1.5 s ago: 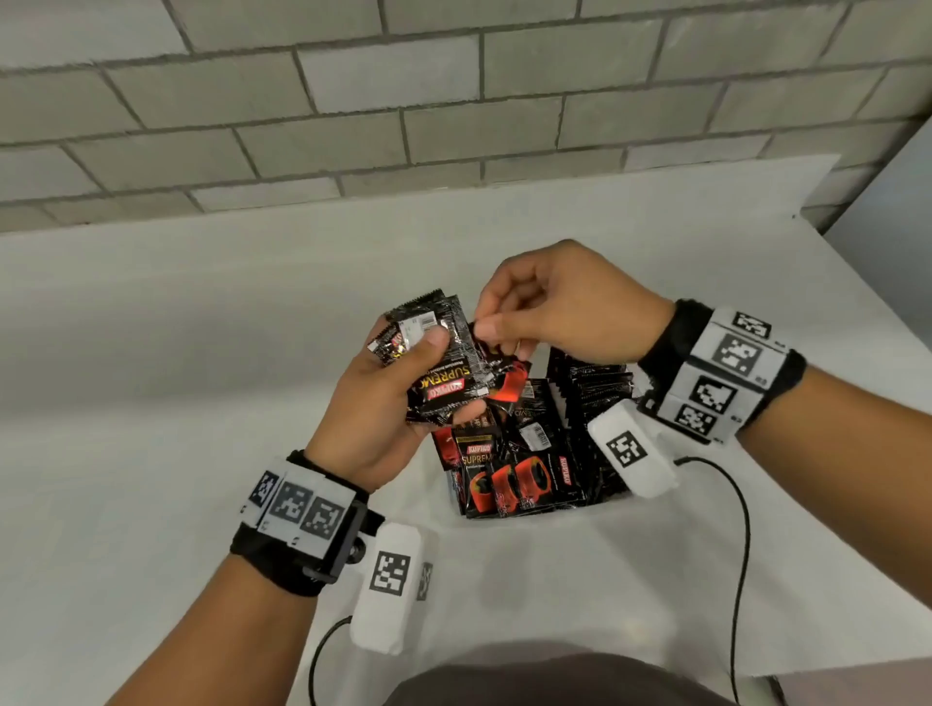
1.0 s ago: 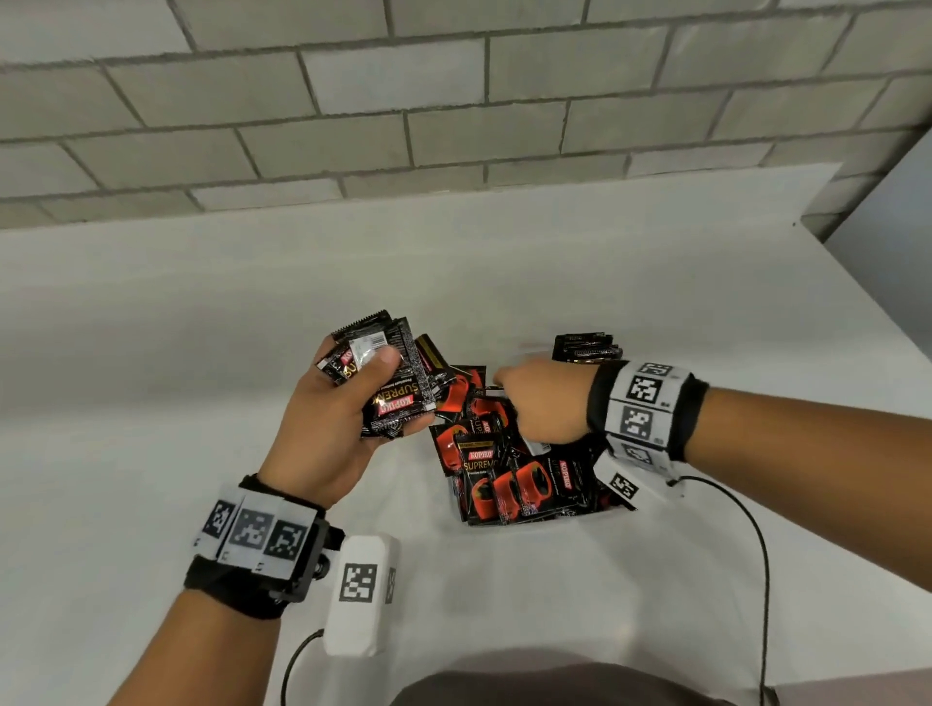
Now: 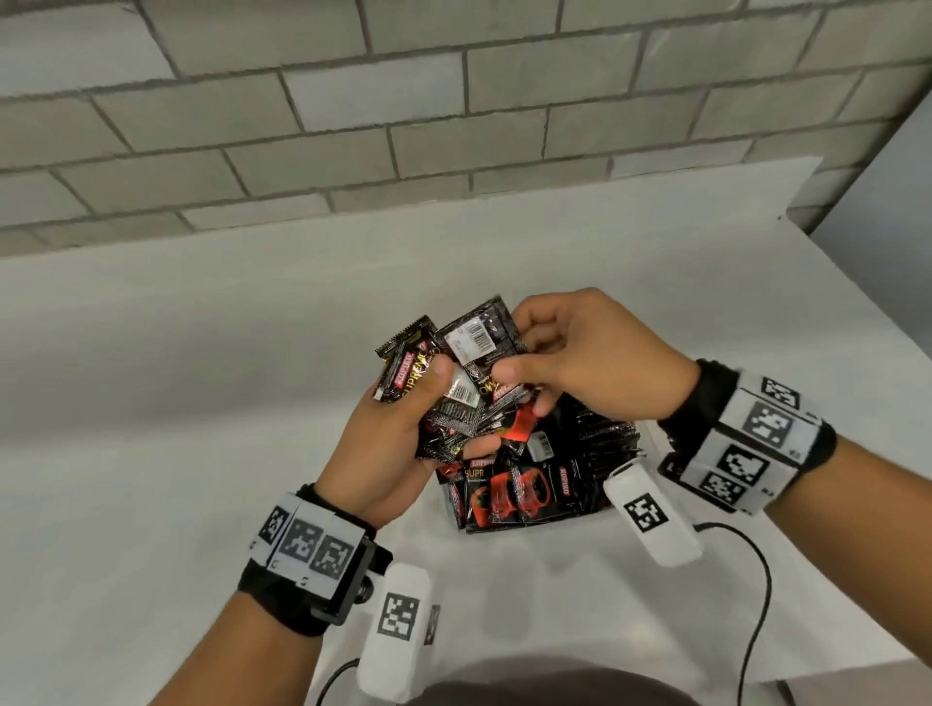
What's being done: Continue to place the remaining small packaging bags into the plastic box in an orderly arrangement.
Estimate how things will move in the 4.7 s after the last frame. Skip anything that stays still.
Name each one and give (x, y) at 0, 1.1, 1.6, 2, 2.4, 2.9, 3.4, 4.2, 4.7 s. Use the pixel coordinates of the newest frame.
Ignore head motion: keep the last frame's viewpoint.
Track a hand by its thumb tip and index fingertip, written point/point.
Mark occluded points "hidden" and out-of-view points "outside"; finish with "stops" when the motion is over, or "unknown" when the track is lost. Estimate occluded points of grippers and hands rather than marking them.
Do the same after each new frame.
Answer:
bunch of black and red coffee sachets: (444, 390) (436, 358) (412, 362) (417, 377) (421, 378) (443, 372) (472, 364) (476, 378) (494, 404)
black and red coffee sachet: (482, 338) (481, 357) (518, 323) (525, 357) (527, 367) (526, 362) hidden hidden hidden
black and red coffee sachet: hidden hidden hidden hidden hidden hidden (501, 320) (500, 325) (510, 357)
left hand: (446, 362)/(467, 348) (463, 364)/(451, 328) (430, 357)/(417, 332) (439, 372)/(426, 347) (442, 372)/(428, 348) (461, 367)/(452, 343) (454, 345)/(468, 328) (475, 353)/(470, 325) (496, 370)/(501, 344)
right hand: (496, 371)/(499, 348) (556, 319)/(556, 311) (533, 301)/(528, 304) (521, 335)/(521, 333) (537, 344)/(541, 344) (511, 327)/(518, 303) (507, 355)/(515, 328) (519, 332)/(525, 315) (516, 327)/(523, 279)

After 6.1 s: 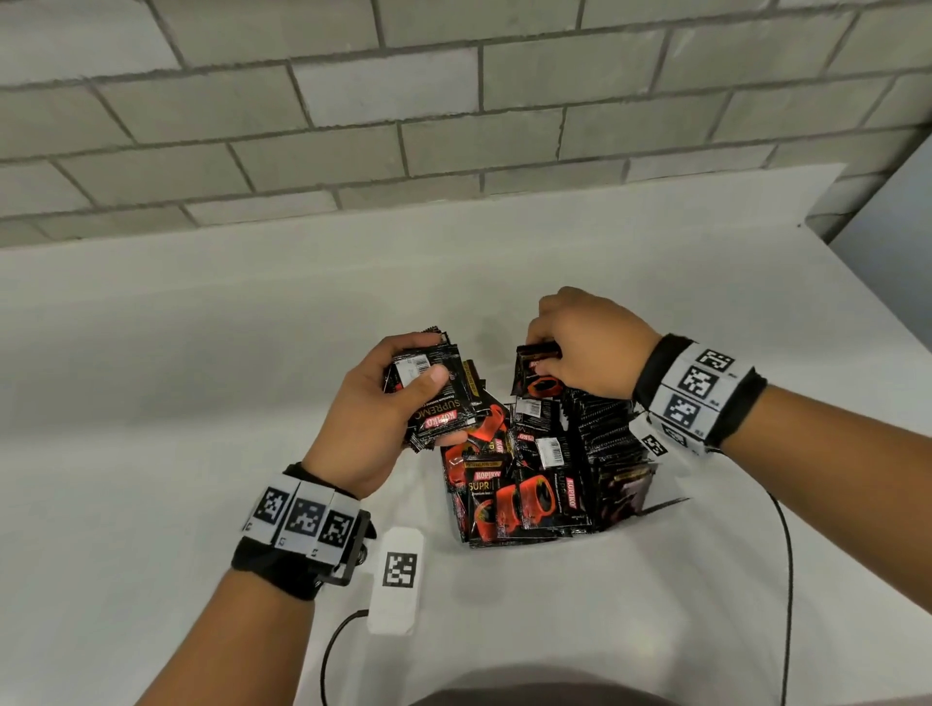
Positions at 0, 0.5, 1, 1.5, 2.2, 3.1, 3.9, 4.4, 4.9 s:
bunch of black and red coffee sachets: (437, 390) (445, 391) (481, 380) (469, 386) (438, 396) (448, 385) (422, 377) (504, 339) (550, 361)
black and red coffee sachet: hidden hidden hidden (514, 342) (538, 379) (542, 397) hidden hidden hidden
black and red coffee sachet: hidden hidden hidden hidden hidden (519, 332) (541, 385) hidden hidden
left hand: (439, 372)/(438, 344) (446, 367)/(448, 347) (481, 374)/(478, 327) (459, 375)/(461, 343) (433, 385)/(432, 352) (440, 380)/(440, 343) (412, 370)/(410, 351) (487, 329)/(499, 319) (539, 486)/(546, 448)
right hand: (535, 364)/(528, 348) (542, 374)/(547, 364) (493, 419)/(493, 351) (538, 327)/(515, 318) (543, 376)/(546, 355) (539, 330)/(528, 304) (546, 378)/(549, 356) (493, 360)/(496, 306) (552, 373)/(562, 360)

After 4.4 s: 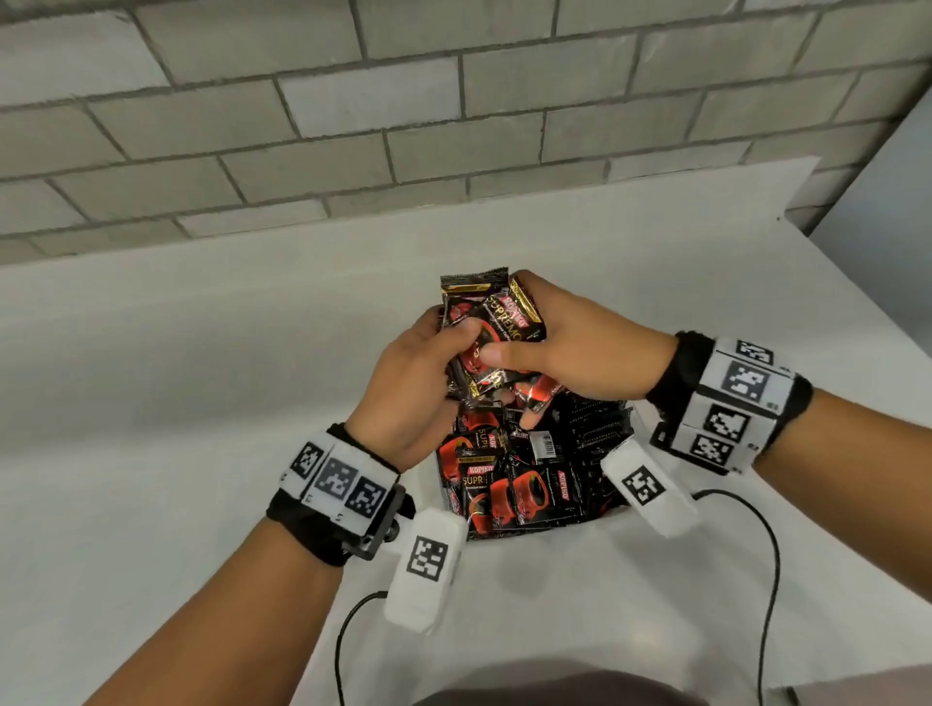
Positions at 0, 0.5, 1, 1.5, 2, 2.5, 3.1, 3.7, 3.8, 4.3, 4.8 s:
bunch of black and red coffee sachets: (491, 335) (537, 356) (531, 351) (533, 352) (535, 353) (537, 353) (547, 338) (554, 351) (556, 350) (568, 335) (567, 287)
loose handful of black and red coffee sachets: (502, 477) (502, 477) (516, 483) (515, 483) (517, 482) (518, 477) (521, 466) (507, 454) (504, 451) (473, 415) (456, 380)
left hand: (474, 326)/(485, 316) (531, 478)/(538, 442) (543, 501)/(523, 433) (538, 500)/(528, 437) (534, 509)/(508, 432) (533, 506)/(508, 441) (522, 468)/(523, 428) (511, 447)/(485, 417) (502, 441)/(488, 415) (480, 408)/(465, 384) (445, 366)/(446, 339)
right hand: (480, 355)/(481, 303) (540, 367)/(550, 354) (531, 357)/(555, 356) (532, 354)/(562, 353) (533, 355)/(554, 357) (533, 357)/(552, 356) (545, 340)/(557, 338) (545, 356)/(569, 354) (545, 354)/(569, 354) (556, 334)/(568, 331) (566, 290)/(560, 277)

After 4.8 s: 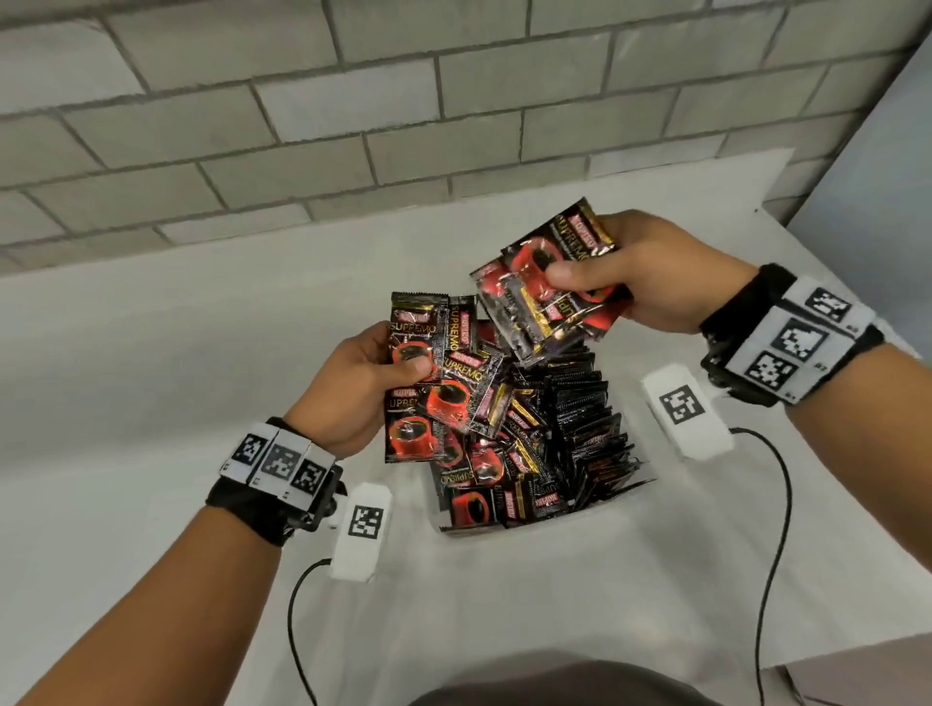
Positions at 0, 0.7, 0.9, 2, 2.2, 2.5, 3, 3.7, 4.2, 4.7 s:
bunch of black and red coffee sachets: (546, 282) (474, 331) (479, 302) (441, 298) (406, 297) (363, 352) (369, 381) (348, 380) (350, 386) (351, 389)
loose handful of black and red coffee sachets: (441, 378) (469, 410) (473, 388) hidden hidden hidden hidden hidden hidden hidden
left hand: (430, 365)/(431, 338) (433, 357)/(485, 318) (434, 295)/(479, 301) (450, 291)/(438, 268) (413, 295)/(402, 269) (369, 343)/(357, 315) (373, 373)/(357, 344) (355, 373)/(341, 343) (355, 379)/(342, 348) (356, 382)/(345, 350)
right hand: (545, 286)/(539, 273) (467, 347)/(471, 300) (466, 308)/(483, 257) (489, 372)/(497, 297) (502, 342)/(507, 286) (520, 430)/(496, 355) (514, 424)/(494, 387) (496, 344)/(470, 332) (494, 405)/(462, 380) (493, 388)/(472, 395)

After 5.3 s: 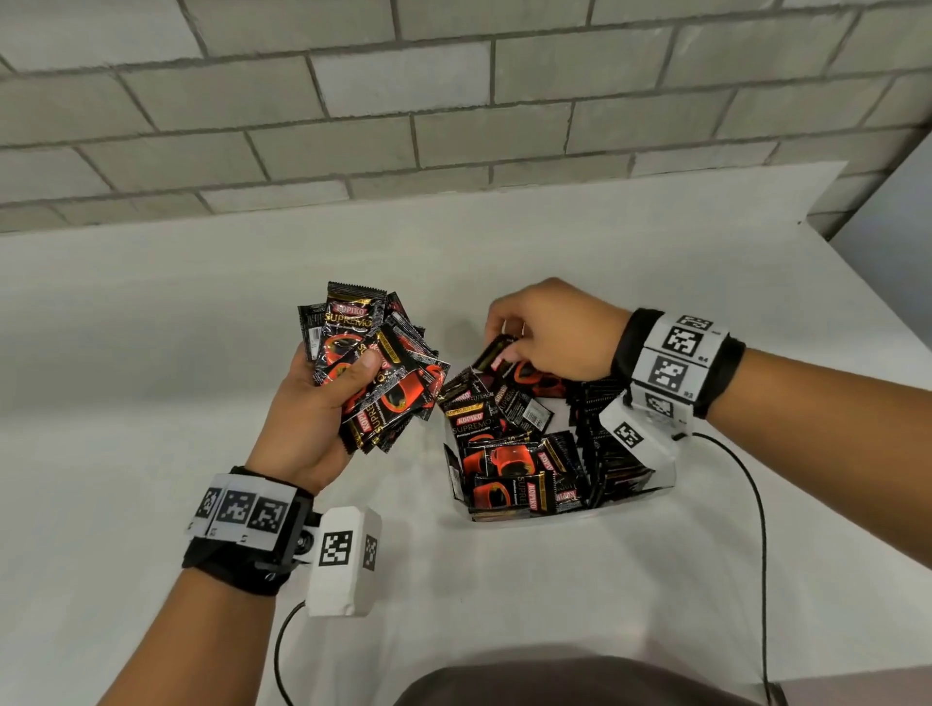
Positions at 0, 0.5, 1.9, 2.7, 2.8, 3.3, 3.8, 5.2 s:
bunch of black and red coffee sachets: (370, 365) (366, 365) (401, 362) (490, 363) (493, 365) (484, 368) (416, 368) (465, 353)
black and red coffee sachet: (499, 358) (512, 422) (548, 378) hidden hidden hidden hidden hidden
black and red coffee sachet: hidden hidden hidden (514, 347) (527, 340) (548, 324) (558, 372) hidden
black and red coffee sachet: hidden hidden (418, 403) (514, 406) (527, 398) (525, 395) (454, 385) (517, 365)
left hand: (374, 358)/(366, 329) (371, 356)/(363, 329) (410, 355)/(398, 325) (497, 348)/(488, 327) (500, 350)/(495, 330) (497, 377)/(477, 334) (433, 372)/(407, 332) (471, 353)/(461, 325)
right hand: (504, 354)/(490, 343) (502, 402)/(485, 388) (563, 356)/(558, 351) (512, 385)/(526, 323) (527, 370)/(533, 334) (570, 331)/(553, 334) (572, 363)/(583, 348) (542, 357)/(521, 321)

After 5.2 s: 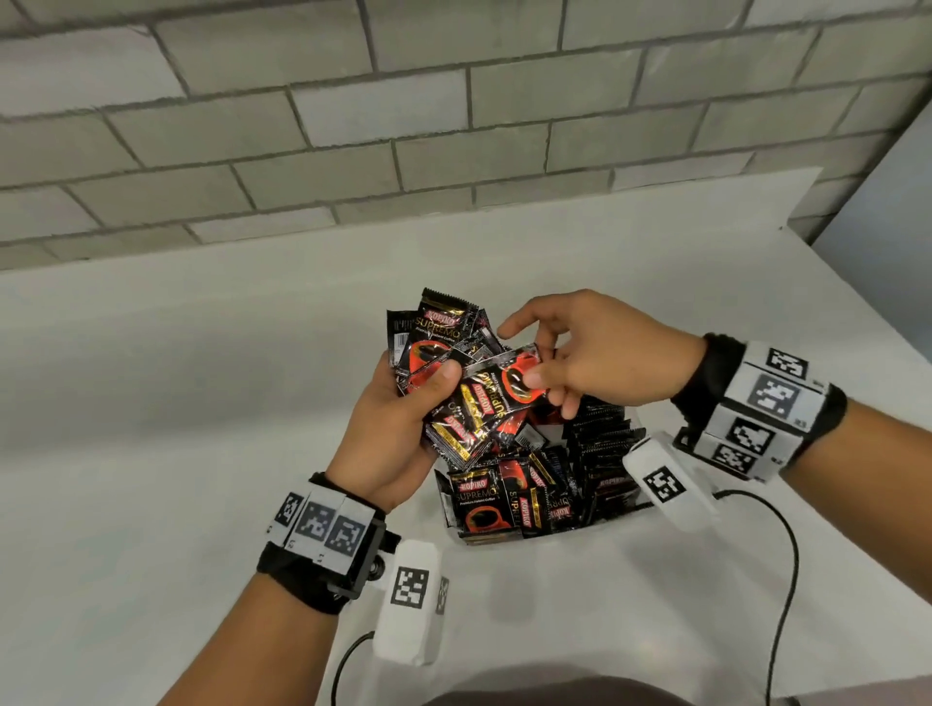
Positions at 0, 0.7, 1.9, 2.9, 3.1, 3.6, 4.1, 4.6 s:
bunch of black and red coffee sachets: (451, 376) (453, 376) (413, 382) (443, 376) (454, 373) (460, 367) (402, 356) (424, 375)
black and red coffee sachet: (502, 386) (504, 376) (536, 391) (536, 394) hidden hidden hidden hidden
black and red coffee sachet: hidden hidden (439, 424) (534, 317) (501, 335) (505, 387) (547, 388) (536, 390)
left hand: (456, 376)/(447, 347) (470, 384)/(443, 349) (423, 389)/(403, 356) (447, 383)/(427, 347) (469, 376)/(440, 339) (477, 388)/(451, 345) (416, 362)/(390, 328) (429, 380)/(409, 345)
right hand: (527, 376)/(505, 341) (507, 408)/(519, 381) (554, 393)/(550, 371) (548, 337)/(564, 283) (512, 352)/(503, 336) (495, 410)/(507, 395) (556, 376)/(557, 365) (562, 386)/(549, 387)

